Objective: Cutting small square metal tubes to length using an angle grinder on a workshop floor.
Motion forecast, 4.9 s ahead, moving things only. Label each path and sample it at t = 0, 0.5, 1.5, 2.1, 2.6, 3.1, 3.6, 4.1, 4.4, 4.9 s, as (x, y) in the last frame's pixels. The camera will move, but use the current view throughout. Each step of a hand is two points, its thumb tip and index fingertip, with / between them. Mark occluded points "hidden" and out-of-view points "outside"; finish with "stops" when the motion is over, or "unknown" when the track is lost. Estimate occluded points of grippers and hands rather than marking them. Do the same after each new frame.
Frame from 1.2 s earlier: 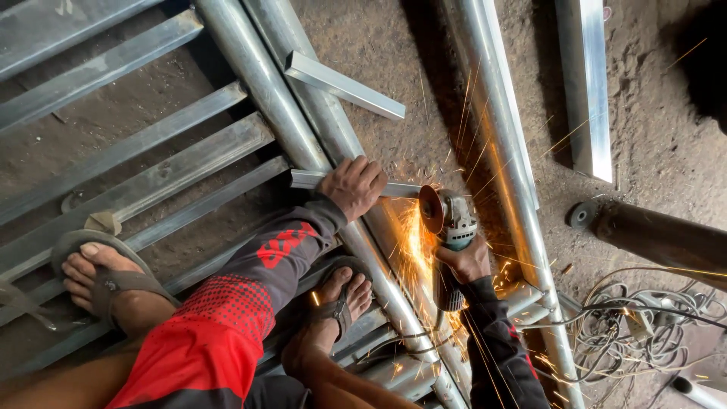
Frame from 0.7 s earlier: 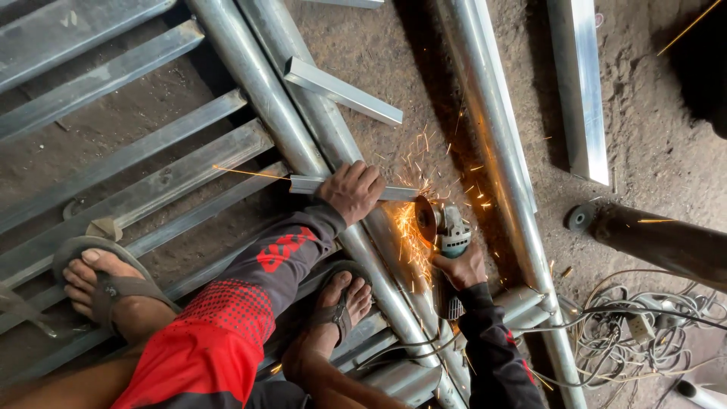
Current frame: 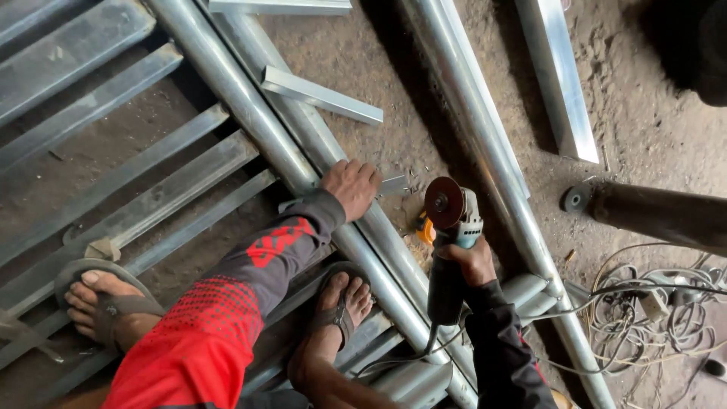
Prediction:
angle grinder: (457, 235) (449, 228) (448, 219) (448, 216) (449, 219) (460, 251) (443, 248) (441, 246) stops
left hand: (373, 183)/(367, 181) (380, 189)/(375, 176) (379, 191)/(376, 178) (376, 189)/(376, 178) (376, 192)/(375, 181) (375, 200)/(375, 174) (374, 199)/(376, 182) (375, 202)/(374, 184) (369, 198)/(374, 185) (363, 196)/(374, 186)
right hand: (428, 241)/(446, 230) (422, 236)/(438, 235) (425, 228)/(440, 229) (422, 221)/(440, 225) (423, 226)/(440, 227) (438, 260)/(454, 262) (425, 263)/(438, 259) (419, 261)/(434, 253) (414, 259)/(429, 251) (415, 255)/(429, 251)

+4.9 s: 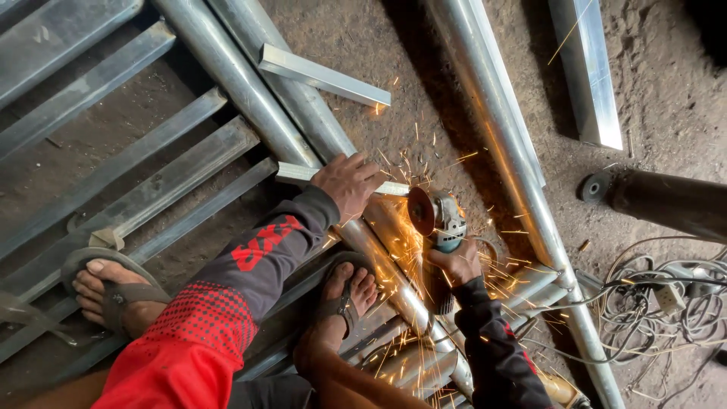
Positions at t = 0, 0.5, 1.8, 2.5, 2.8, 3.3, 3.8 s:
angle grinder: (445, 237) (442, 238) (446, 232) (448, 234) (447, 235) (445, 233) (454, 249)
right hand: (421, 251)/(436, 246) (416, 246)/(433, 245) (420, 241)/(437, 236) (422, 246)/(438, 240) (422, 246)/(438, 238) (417, 247)/(435, 240) (438, 266)/(441, 247)

